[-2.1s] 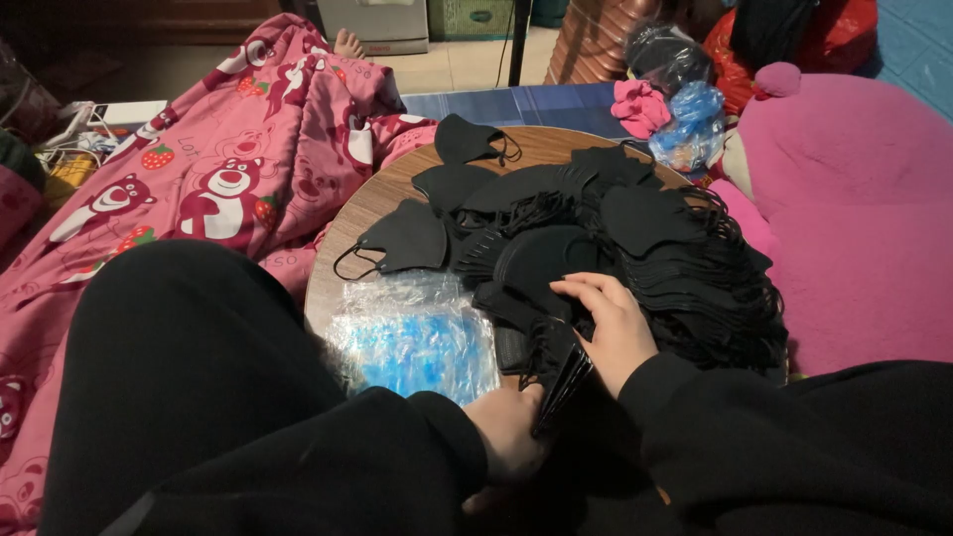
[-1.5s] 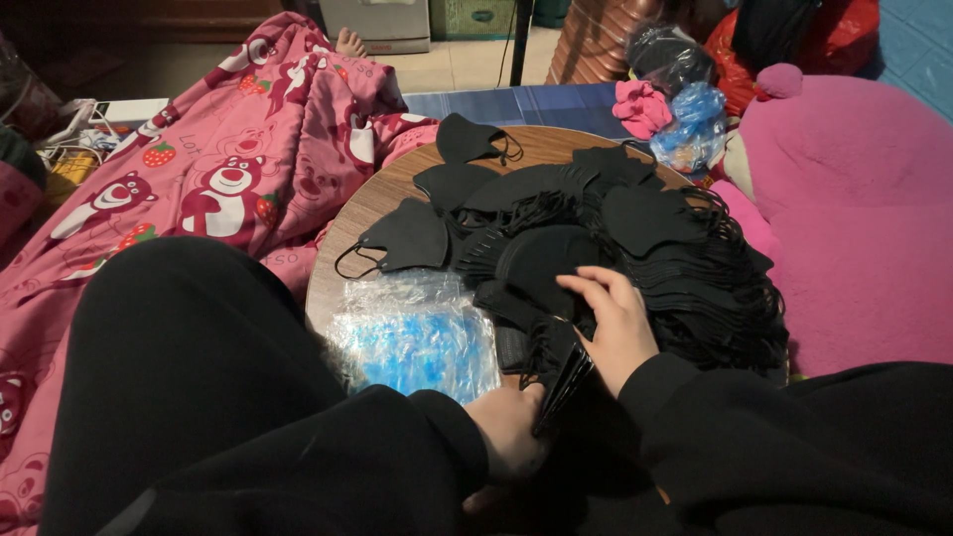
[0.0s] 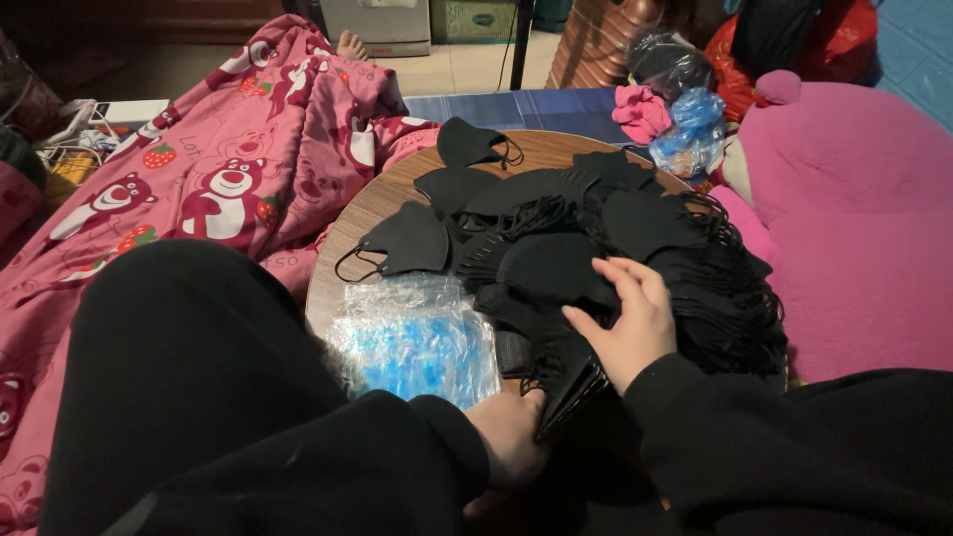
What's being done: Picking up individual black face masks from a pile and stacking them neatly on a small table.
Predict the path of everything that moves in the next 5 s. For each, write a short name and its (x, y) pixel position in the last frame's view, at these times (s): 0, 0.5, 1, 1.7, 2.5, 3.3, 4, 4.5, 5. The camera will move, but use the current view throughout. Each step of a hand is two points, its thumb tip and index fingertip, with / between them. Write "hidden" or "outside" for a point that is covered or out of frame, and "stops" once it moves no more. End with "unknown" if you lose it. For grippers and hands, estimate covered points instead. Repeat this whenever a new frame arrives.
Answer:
right hand: (575, 317)/(597, 268) (594, 299)/(597, 272) (607, 286)/(614, 265) (576, 309)/(598, 280) (598, 286)/(592, 272) (582, 313)/(593, 281) stops

